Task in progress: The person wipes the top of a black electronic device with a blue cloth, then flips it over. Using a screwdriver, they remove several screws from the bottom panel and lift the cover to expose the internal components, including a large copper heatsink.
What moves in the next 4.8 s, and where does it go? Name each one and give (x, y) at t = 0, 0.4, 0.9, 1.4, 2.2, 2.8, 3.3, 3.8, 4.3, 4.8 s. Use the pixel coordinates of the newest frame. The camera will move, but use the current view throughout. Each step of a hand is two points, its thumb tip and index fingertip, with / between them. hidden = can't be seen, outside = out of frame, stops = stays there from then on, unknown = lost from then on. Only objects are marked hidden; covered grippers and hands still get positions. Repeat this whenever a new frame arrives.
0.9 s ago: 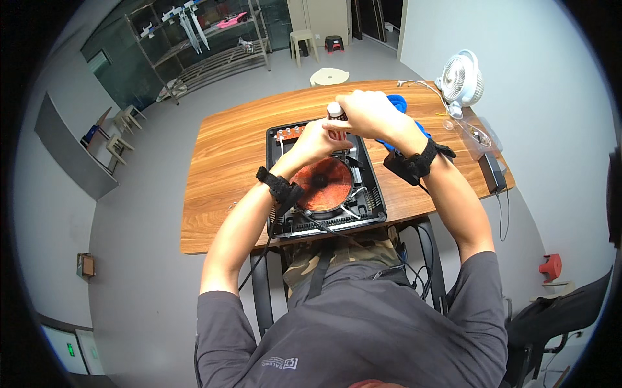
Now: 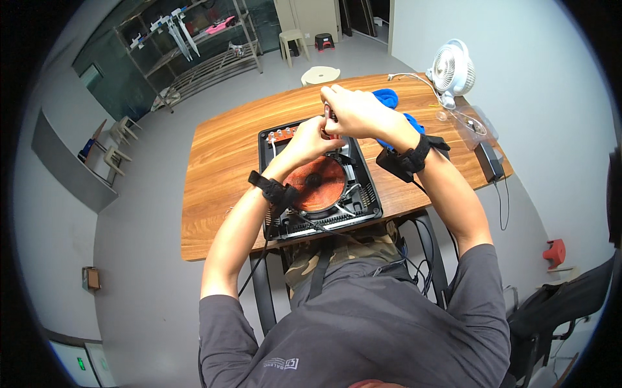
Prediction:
red, black and white screwdriver: (331, 124) (334, 123) (330, 130) (331, 126) (328, 106) (309, 122) (305, 129) (287, 172) (287, 181) (283, 186)
left hand: (342, 143)/(337, 135) (340, 145)/(333, 138) (330, 161)/(330, 155) (335, 159)/(331, 154) (261, 167)/(258, 168) (232, 206)/(229, 205) (246, 185)/(243, 180) (292, 201)/(305, 180) (292, 206)/(290, 190) (293, 204)/(287, 193)
right hand: (321, 122)/(333, 103) (325, 118)/(337, 102) (318, 123)/(326, 106) (321, 118)/(330, 103) (316, 99)/(329, 89) (297, 115)/(310, 103) (291, 123)/(303, 111) (274, 174)/(283, 151) (277, 187)/(280, 162) (276, 190)/(279, 167)

